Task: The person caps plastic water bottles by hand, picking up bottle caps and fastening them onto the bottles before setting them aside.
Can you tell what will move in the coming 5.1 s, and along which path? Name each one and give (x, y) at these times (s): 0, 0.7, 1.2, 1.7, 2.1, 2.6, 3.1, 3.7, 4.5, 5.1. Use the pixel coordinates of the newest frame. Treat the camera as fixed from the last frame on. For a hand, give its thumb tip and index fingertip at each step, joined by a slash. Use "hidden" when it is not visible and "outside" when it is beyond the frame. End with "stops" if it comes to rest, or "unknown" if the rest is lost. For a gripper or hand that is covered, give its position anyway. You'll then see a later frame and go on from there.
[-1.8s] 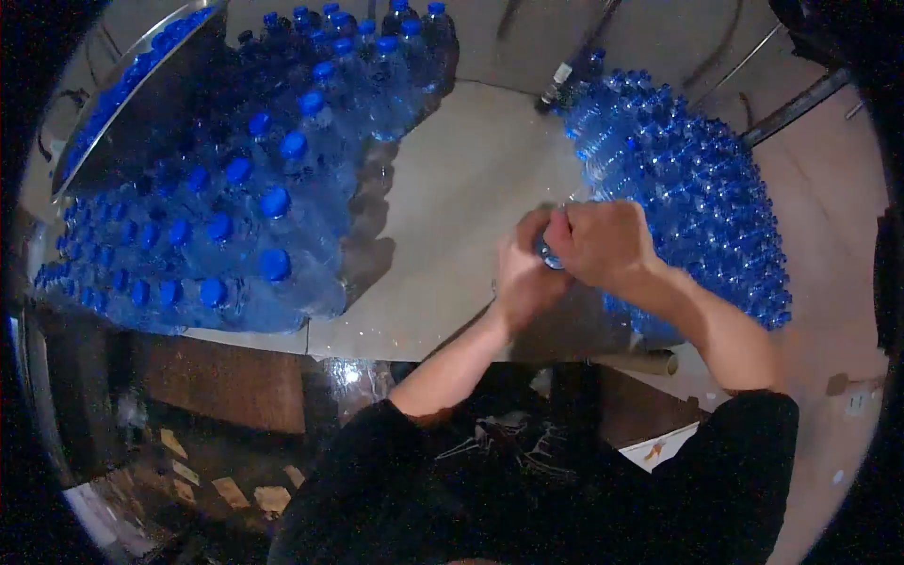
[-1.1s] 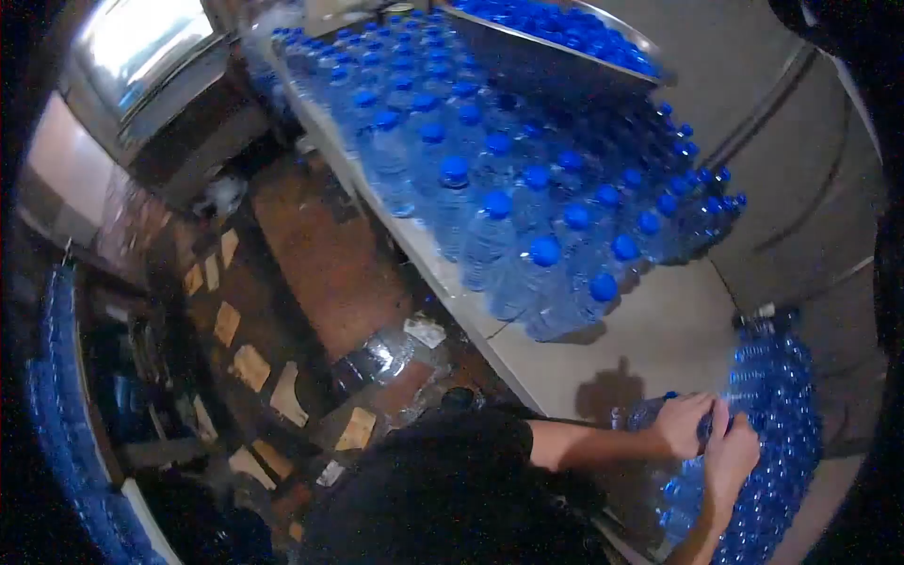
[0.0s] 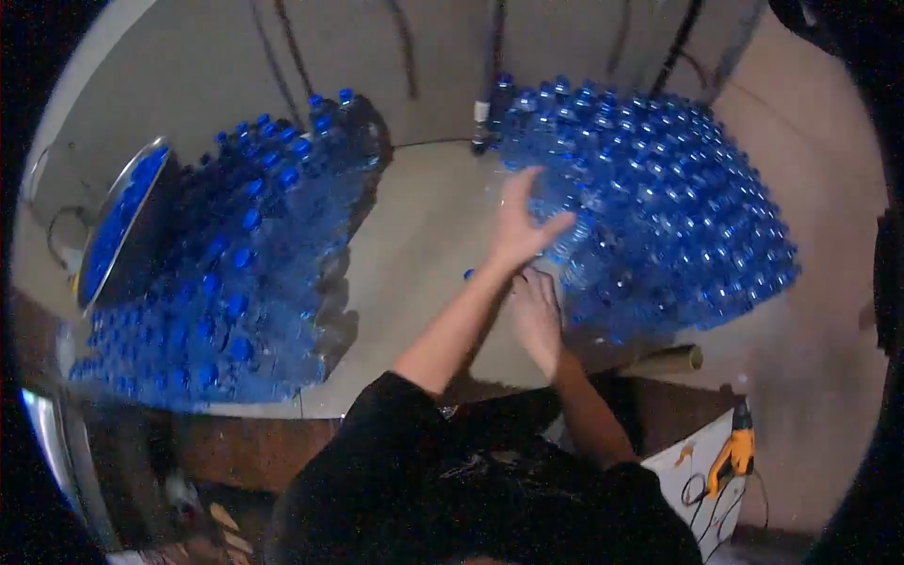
clear plastic water bottle: hidden (589, 290) (425, 301) (424, 308) (433, 288) (446, 290) (460, 292) (454, 314) (283, 247) hidden
blue bottle cap: hidden hidden (483, 282) (416, 287) (437, 255) (437, 261) hidden hidden (295, 197) hidden
left hand: (558, 212)/(529, 174) (602, 309)/(578, 264) (446, 329)/(414, 268) (457, 317)/(456, 269) (462, 295)/(438, 264) (483, 295)/(435, 248) (493, 284)/(465, 256) (509, 289)/(476, 263) (364, 277)/(338, 262) (611, 281)/(591, 229)
right hand: (512, 298)/(517, 275) (528, 367)/(528, 347) (492, 299)/(479, 271) (425, 298)/(400, 281) (418, 282)/(443, 258) (424, 267)/(459, 256) (440, 281)/(470, 272) (467, 268)/(491, 274) (282, 222)/(286, 194) (521, 321)/(527, 299)

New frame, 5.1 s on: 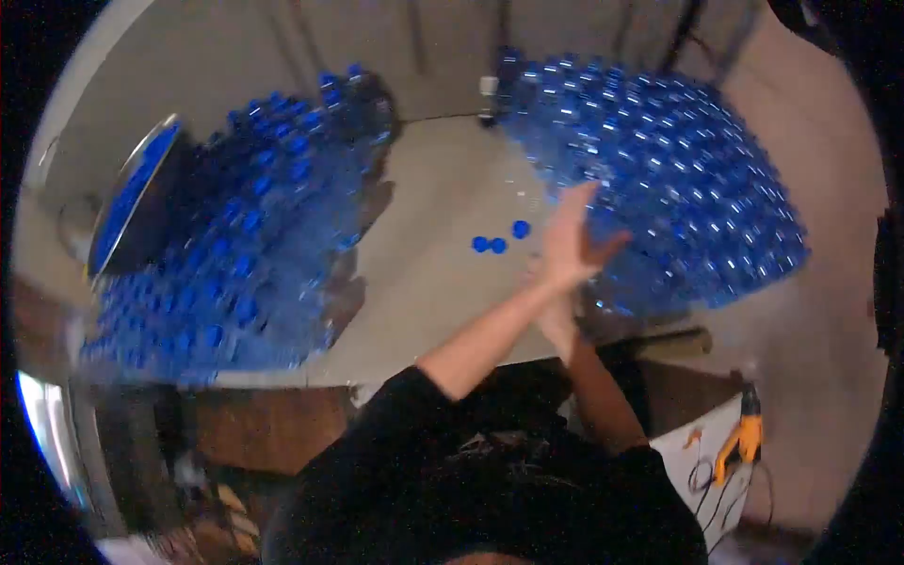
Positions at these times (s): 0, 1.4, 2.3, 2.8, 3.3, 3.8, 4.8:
clear plastic water bottle: hidden (436, 258) (447, 246) (477, 248) (439, 257) (315, 235) (315, 235)
blue bottle cap: hidden (422, 227) hidden hidden (434, 213) (284, 205) (284, 205)
left hand: (615, 236)/(593, 185) (466, 254)/(460, 224) (483, 235)/(434, 193) (512, 224)/(487, 195) (462, 223)/(431, 201) (375, 271)/(349, 250) (597, 185)/(564, 147)
right hand: (530, 284)/(536, 263) (436, 233)/(424, 215) (431, 203)/(461, 190) (462, 204)/(494, 196) (415, 217)/(435, 202) (321, 195)/(324, 182) (534, 256)/(535, 239)

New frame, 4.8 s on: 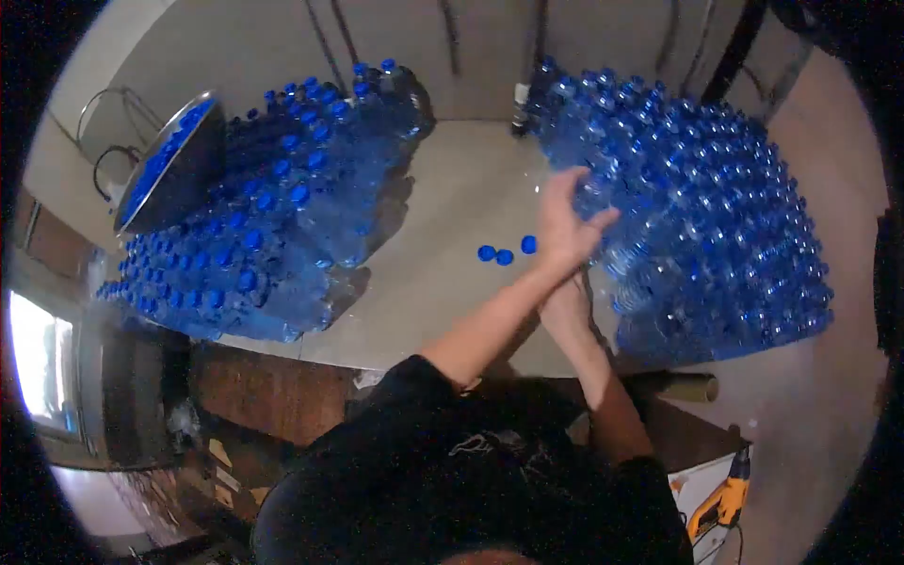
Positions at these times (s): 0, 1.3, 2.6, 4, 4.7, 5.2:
clear plastic water bottle: hidden (414, 252) (423, 241) (437, 277) (369, 284) (370, 286)
left hand: (611, 216)/(580, 171) (426, 280)/(399, 225) (438, 237)/(420, 219) (469, 265)/(467, 221) (377, 283)/(381, 246) (387, 259)/(363, 234)
right hand: (537, 278)/(542, 260) (550, 238)/(556, 226) (394, 231)/(425, 219) (424, 244)/(450, 232) (327, 264)/(340, 240) (330, 249)/(365, 240)

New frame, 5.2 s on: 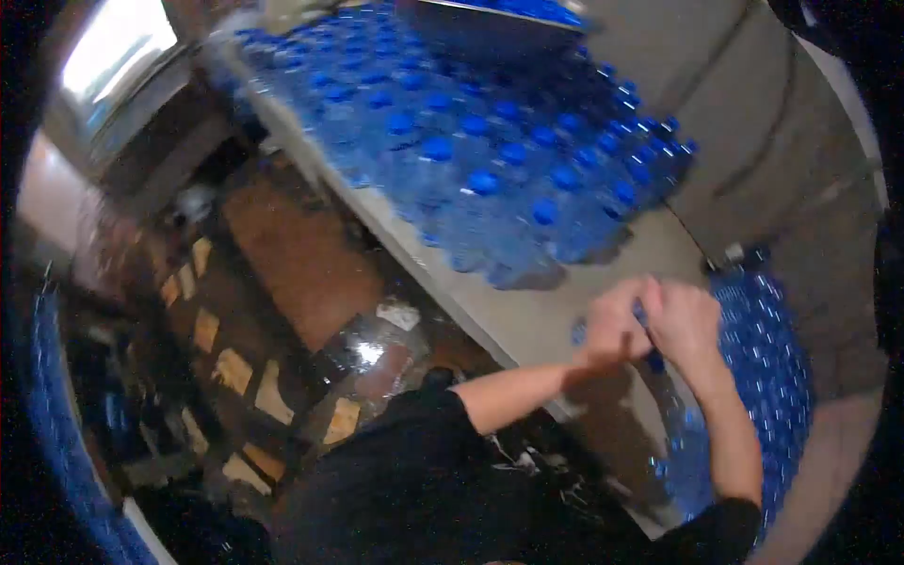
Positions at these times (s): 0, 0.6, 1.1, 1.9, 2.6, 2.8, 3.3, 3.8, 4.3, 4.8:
clear plastic water bottle: (610, 325) (574, 242) stops
clear plastic water bottle: hidden hidden hidden (653, 326) (634, 330) (635, 331) (638, 328) (650, 346) (655, 365) (552, 293)
blue bottle cap: hidden hidden hidden (663, 404) (682, 317) (682, 311) (686, 313) (694, 338) (651, 303) (591, 261)
left hand: (646, 323)/(645, 287) (574, 314)/(575, 282) (722, 378)/(730, 341) (681, 358)/(694, 309) (672, 351)/(685, 321) (667, 347)/(673, 325) (660, 354)/(676, 331) (683, 375)/(689, 342) (680, 380)/(689, 347) (543, 332)/(521, 317)
right hand: (645, 290)/(659, 303) (659, 280)/(668, 290) (667, 388)/(676, 380) (658, 412)/(667, 401) (690, 332)/(687, 310) (684, 321)/(693, 309) (678, 305)/(685, 314) (693, 335)/(702, 335) (689, 351)/(700, 354) (589, 274)/(606, 257)

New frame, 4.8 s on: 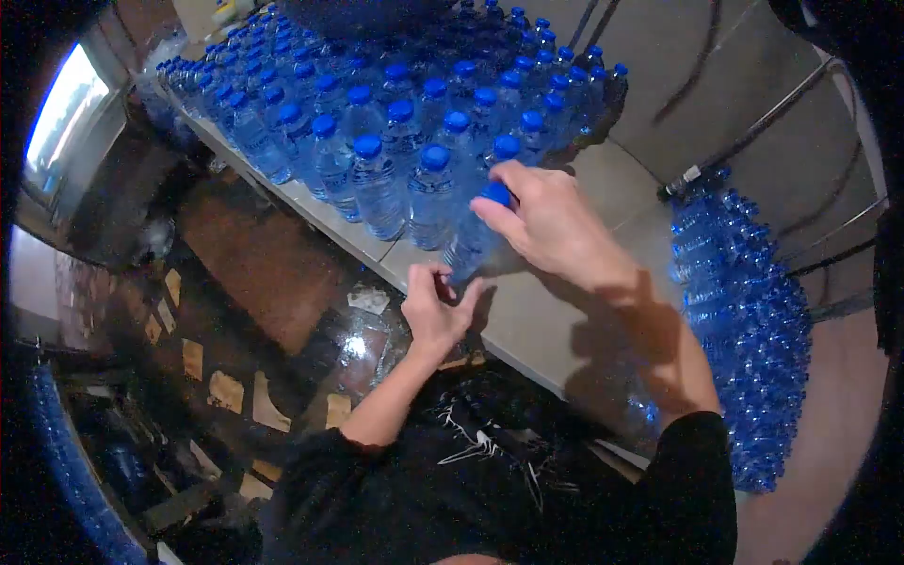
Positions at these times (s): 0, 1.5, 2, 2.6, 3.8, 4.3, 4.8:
clear plastic water bottle: hidden (612, 261) (612, 257) (609, 263) (609, 287) (641, 280) (610, 144)
blue bottle cap: hidden (636, 324) (666, 270) (639, 237) hidden (666, 275) (642, 109)
left hand: (477, 284)/(448, 271) (631, 283)/(635, 233) (638, 282)/(651, 231) (632, 280)/(641, 260) (634, 308)/(643, 279) (661, 305)/(656, 249) (564, 269)/(562, 250)
right hand: (491, 208)/(511, 188) (633, 331)/(647, 323) (662, 287)/(668, 262) (638, 242)/(648, 228) (639, 272)/(656, 264) (653, 290)/(662, 272) (626, 111)/(636, 112)

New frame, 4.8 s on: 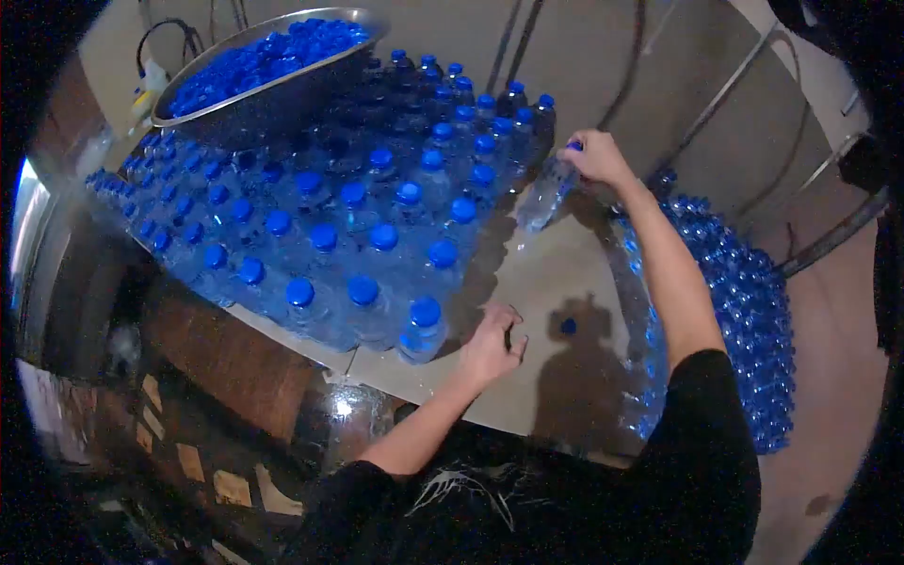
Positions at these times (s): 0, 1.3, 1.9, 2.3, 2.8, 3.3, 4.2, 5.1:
clear plastic water bottle: (547, 192) hidden (539, 156) (539, 156) (539, 156) (539, 156) (539, 156) hidden
clear plastic water bottle: hidden (658, 265) (593, 341) (582, 338) (591, 332) (617, 330) (616, 350) (511, 147)
blue bottle cap: (575, 145) hidden (554, 116) (554, 116) (554, 116) (554, 116) (554, 116) hidden
blue bottle cap: (568, 326) (617, 399) (651, 350) (621, 325) (622, 306) hidden hidden (529, 97)
left hand: (522, 338)/(516, 321) (675, 279)/(669, 239) (613, 360)/(615, 300) (618, 346)/(621, 324) (616, 338)/(618, 308) (646, 341)/(622, 307) (645, 356)/(632, 324) (474, 430)/(479, 408)
right hand: (559, 154)/(570, 149) (616, 405)/(625, 395) (649, 369)/(654, 349) (634, 334)/(623, 317) (611, 312)/(629, 307) (630, 307)/(640, 327) (642, 321)/(651, 333) (507, 104)/(531, 74)

